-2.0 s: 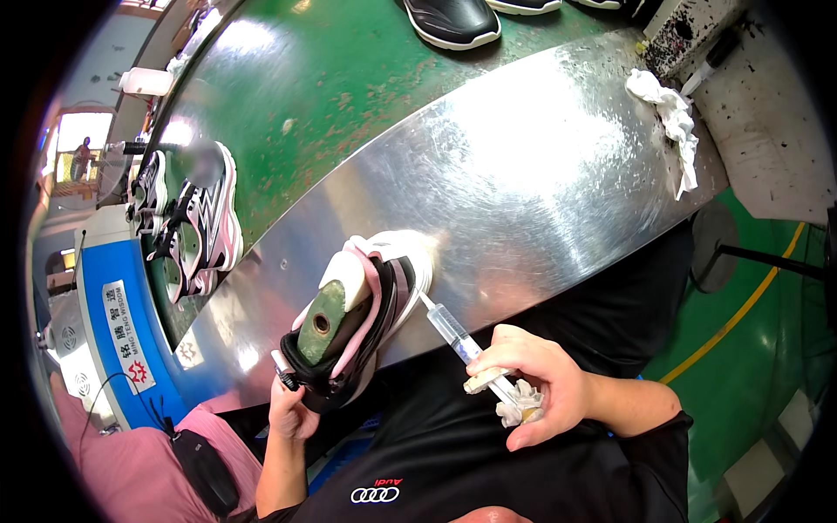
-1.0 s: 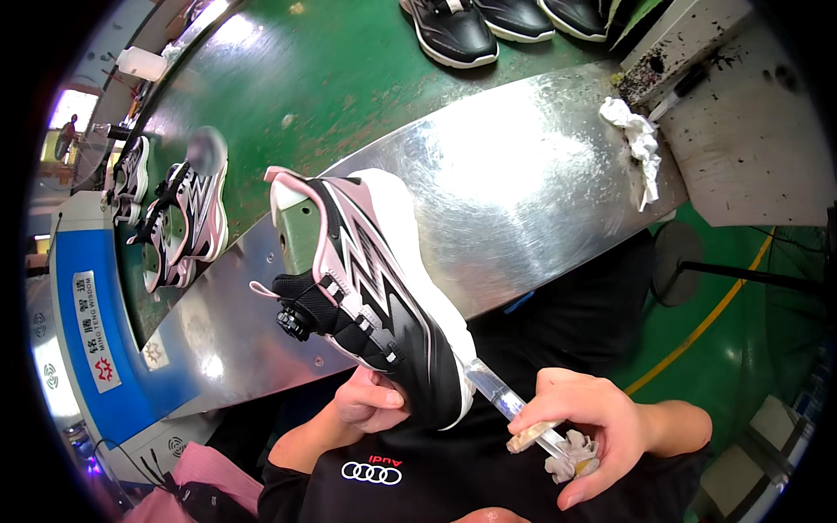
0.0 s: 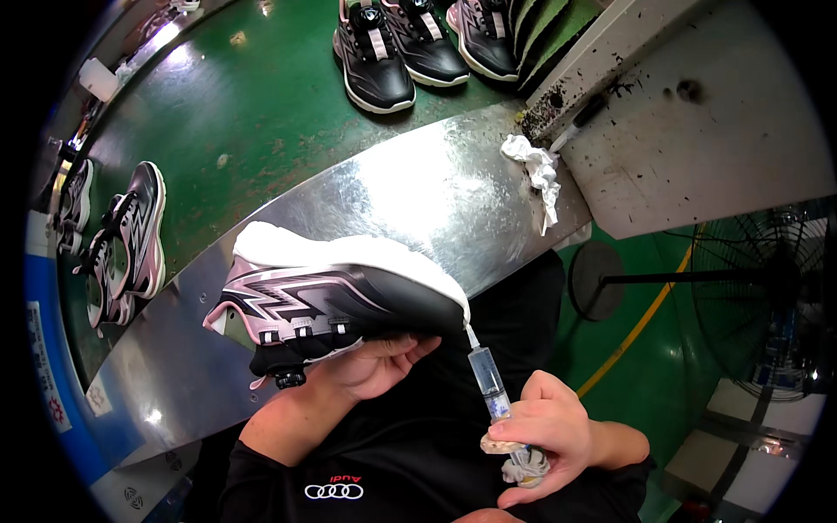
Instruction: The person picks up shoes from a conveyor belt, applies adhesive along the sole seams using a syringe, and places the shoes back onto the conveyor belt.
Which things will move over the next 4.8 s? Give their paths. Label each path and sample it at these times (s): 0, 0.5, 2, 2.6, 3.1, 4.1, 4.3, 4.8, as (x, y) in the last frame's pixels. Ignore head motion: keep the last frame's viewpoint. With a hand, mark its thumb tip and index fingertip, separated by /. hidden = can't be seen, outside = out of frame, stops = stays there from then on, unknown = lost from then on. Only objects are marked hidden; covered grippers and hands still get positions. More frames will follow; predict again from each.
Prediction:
clear adhesive syringe: (496, 399) (475, 386) (466, 244) (459, 227) (450, 232) (493, 261) (480, 265) (340, 368)
black and pink sneaker: (337, 301) (332, 276) (293, 324) (338, 71) stops
black and pink sneaker: (137, 231) (137, 231) (137, 231) (137, 231) (143, 220) (255, 295) (250, 302) (228, 367)
left hand: (409, 345)/(412, 296) (399, 318)/(424, 287) (298, 423)/(319, 364) (263, 238)/(263, 224) (143, 250)/(121, 235) (203, 222)/(208, 225) (196, 231)/(202, 191) (247, 346)/(214, 264)
right hand: (497, 501)/(489, 434) (463, 462)/(461, 421) (440, 299)/(458, 245) (430, 279)/(453, 227) (421, 286)/(444, 231) (484, 310)/(490, 246) (486, 339)/(486, 260) (592, 472)/(389, 393)

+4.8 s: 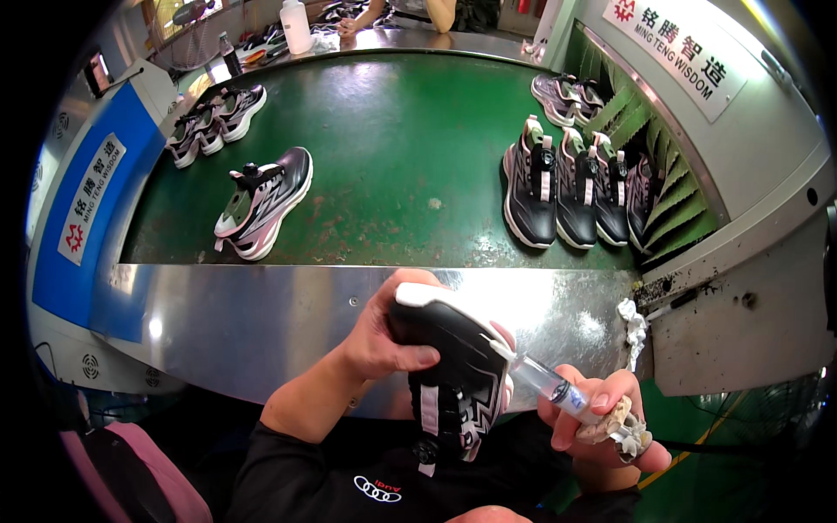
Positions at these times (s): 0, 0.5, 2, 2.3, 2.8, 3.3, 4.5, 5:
clear adhesive syringe: (562, 394) (545, 390) (534, 378) (527, 393) (529, 419) (528, 429) (513, 421) (498, 420)
black and pink sneaker: (451, 369) (453, 383) (441, 342) (431, 342) (422, 340) (419, 342) (372, 350) (372, 365)
left hand: (431, 361)/(434, 288) (445, 387)/(450, 313) (406, 299)/(429, 256) (389, 275)/(415, 251) (377, 251)/(409, 249) (377, 247)/(411, 245) (300, 300)/(315, 289) (285, 365)/(290, 344)
right hand: (673, 459)/(599, 406) (665, 449)/(574, 396) (604, 445)/(546, 385) (592, 457)/(536, 400) (586, 478)/(530, 427) (581, 488)/(535, 439) (534, 489)/(511, 429) (509, 491)/(499, 430)

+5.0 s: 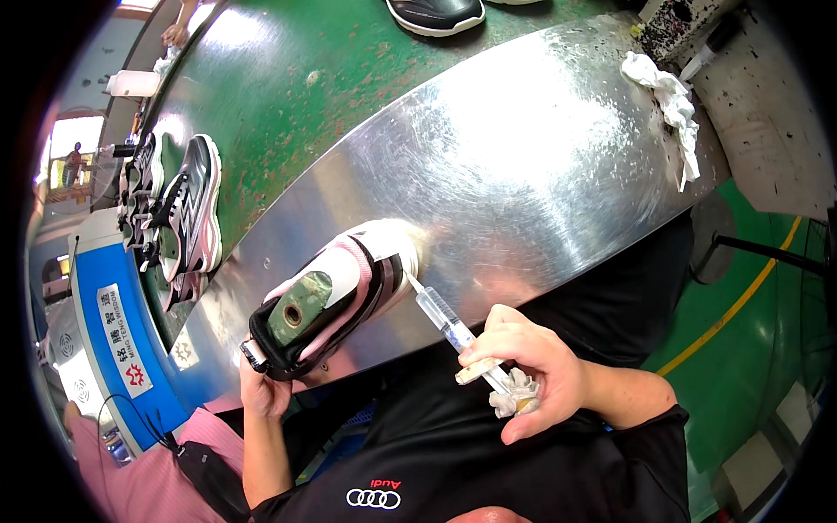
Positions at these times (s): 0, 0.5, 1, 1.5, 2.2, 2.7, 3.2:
clear adhesive syringe: (462, 339) (457, 351) (457, 364) (509, 441) (598, 461) (587, 442) (568, 420)
black and pink sneaker: (336, 298) (340, 308) (367, 304) (388, 300) (424, 266) (427, 256) (427, 240)
left hand: (257, 351)/(261, 324) (284, 381)/(285, 338) (354, 425)/(367, 356) (392, 423)/(430, 354) (487, 365)/(511, 300) (498, 344)/(512, 272) (489, 336)/(523, 291)
right hand: (500, 448)/(463, 356) (490, 456)/(457, 375) (490, 477)/(455, 390) outside/(504, 466) outside/(581, 513) outside/(555, 485) (527, 476)/(534, 456)

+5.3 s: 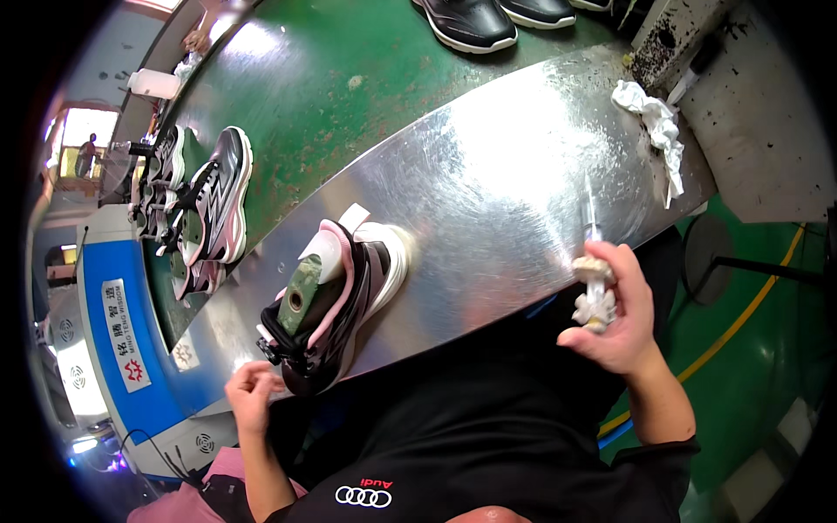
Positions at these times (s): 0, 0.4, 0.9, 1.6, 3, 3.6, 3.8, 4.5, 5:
clear adhesive syringe: (592, 255) (512, 282) (433, 227) (428, 220) (542, 188) (535, 188) (542, 186) (567, 200) (601, 216)
black and pink sneaker: (335, 303) (335, 299) (330, 303) (329, 302) (392, 32) (380, 7) stops
black and pink sneaker: (217, 197) (217, 197) (217, 197) (217, 197) (217, 197) (217, 197) (225, 197) (310, 257) (374, 236)
left hand: (264, 373)/(263, 360) (337, 384)/(262, 296) (336, 363)/(258, 312) (337, 365)/(261, 316) (360, 12)/(348, 12) (229, 282)/(218, 279) (232, 242)/(211, 231) (350, 352)/(283, 291) (298, 180)/(306, 191)
right hand: (558, 340)/(590, 249) (488, 384)/(501, 292) (411, 335)/(432, 225) (414, 322)/(423, 223) (499, 266)/(532, 189) (500, 273)/(526, 201) (509, 263)/(531, 199) (539, 280)/(567, 202) (589, 271)/(602, 197)

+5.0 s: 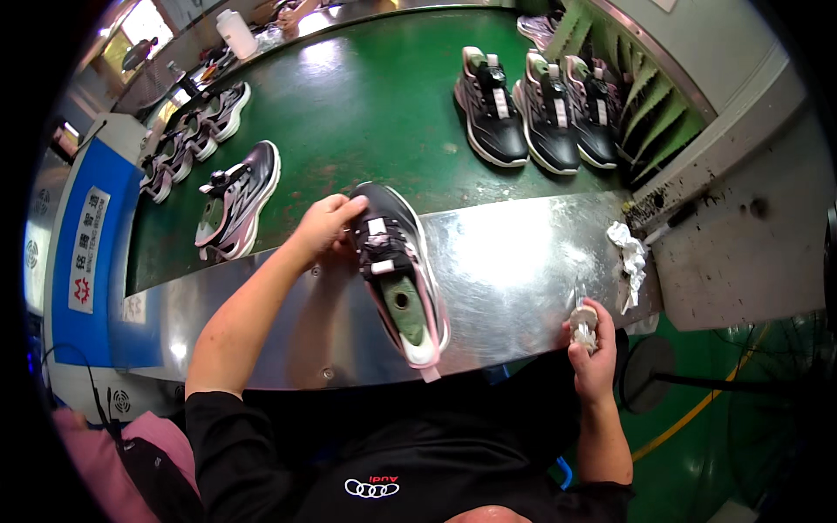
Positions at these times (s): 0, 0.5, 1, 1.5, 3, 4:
clear adhesive syringe: (582, 314) (564, 319) (505, 343) (559, 287) (493, 335) (492, 330)
black and pink sneaker: (400, 277) (384, 293) (386, 326) (377, 310) (383, 331) (375, 315)
left hand: (362, 203)/(358, 215) (352, 262)/(365, 197) (374, 329)/(373, 238) (357, 308)/(362, 222) (378, 339)/(375, 251) (357, 317)/(364, 229)
right hand: (567, 347)/(584, 303) (613, 410)/(575, 310) (660, 433)/(544, 337) (567, 371)/(564, 283) (666, 426)/(516, 335) (623, 443)/(513, 332)

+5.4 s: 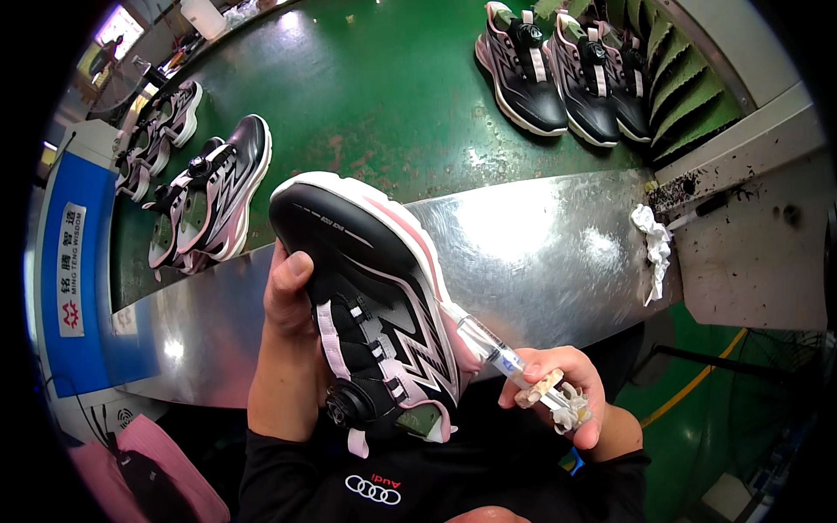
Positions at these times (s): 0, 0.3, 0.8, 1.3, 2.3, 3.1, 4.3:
clear adhesive syringe: (510, 363) (506, 373) (508, 398) (510, 408) (506, 413) (499, 399) (478, 403)
black and pink sneaker: (375, 307) (377, 303) (378, 299) (376, 299) (373, 304) (330, 331) (331, 352)
left hand: (302, 259)/(349, 191) (283, 245)/(332, 191) (288, 227)/(336, 197) (283, 216)/(328, 196) (288, 209)/(333, 197) (235, 279)/(257, 265) (269, 410)/(272, 368)
right hand: (589, 454)/(523, 370) (579, 464)/(515, 383) (571, 483)/(515, 411) (568, 485)/(519, 420) (545, 494)/(515, 430) (530, 484)/(506, 413) (491, 480)/(484, 420)

